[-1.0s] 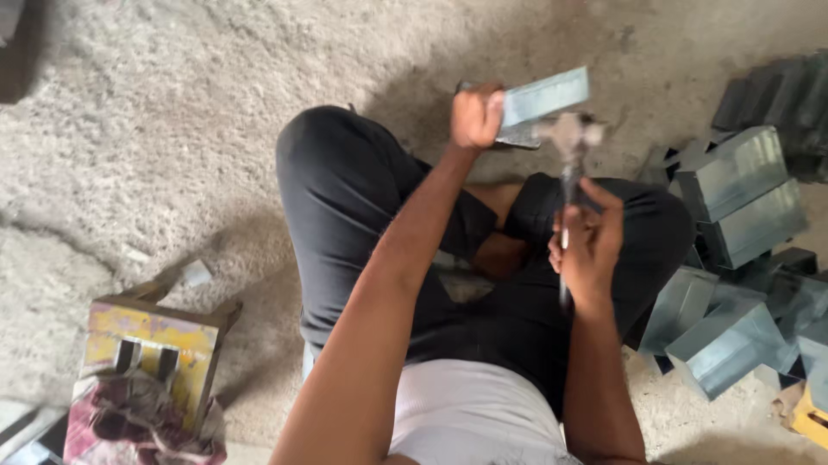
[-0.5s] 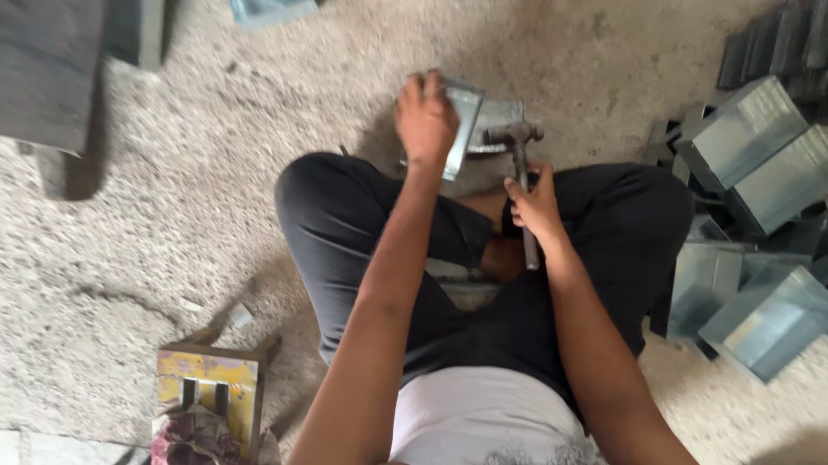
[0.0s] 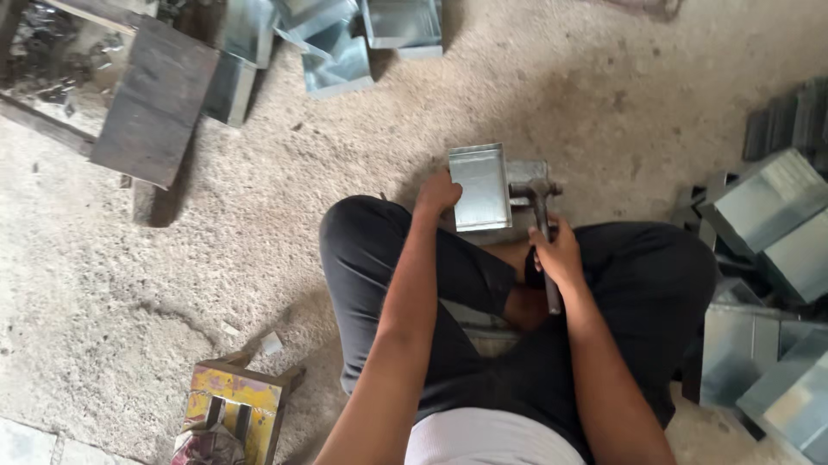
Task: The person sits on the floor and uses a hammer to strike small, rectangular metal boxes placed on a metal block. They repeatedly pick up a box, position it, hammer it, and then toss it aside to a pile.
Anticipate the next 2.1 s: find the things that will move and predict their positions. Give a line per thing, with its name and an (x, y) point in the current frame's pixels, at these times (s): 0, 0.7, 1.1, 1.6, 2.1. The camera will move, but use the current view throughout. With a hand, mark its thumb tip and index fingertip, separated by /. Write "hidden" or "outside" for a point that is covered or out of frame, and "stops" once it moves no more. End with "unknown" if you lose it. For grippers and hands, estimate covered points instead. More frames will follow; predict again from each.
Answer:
metal hammer: (542, 222) (593, 266) (593, 266) (579, 236) (568, 212)
small rectangular metal box: (794, 403) (794, 403) (792, 350) (499, 209) (494, 196)
left hand: (453, 183)/(444, 173) (412, 155)/(417, 143) (454, 159)/(467, 151) (488, 178)/(494, 167) (489, 172)/(508, 156)
right hand: (533, 232)/(542, 219) (735, 303)/(741, 307) (794, 346)/(810, 340) (544, 227)/(550, 200) (553, 213)/(572, 177)

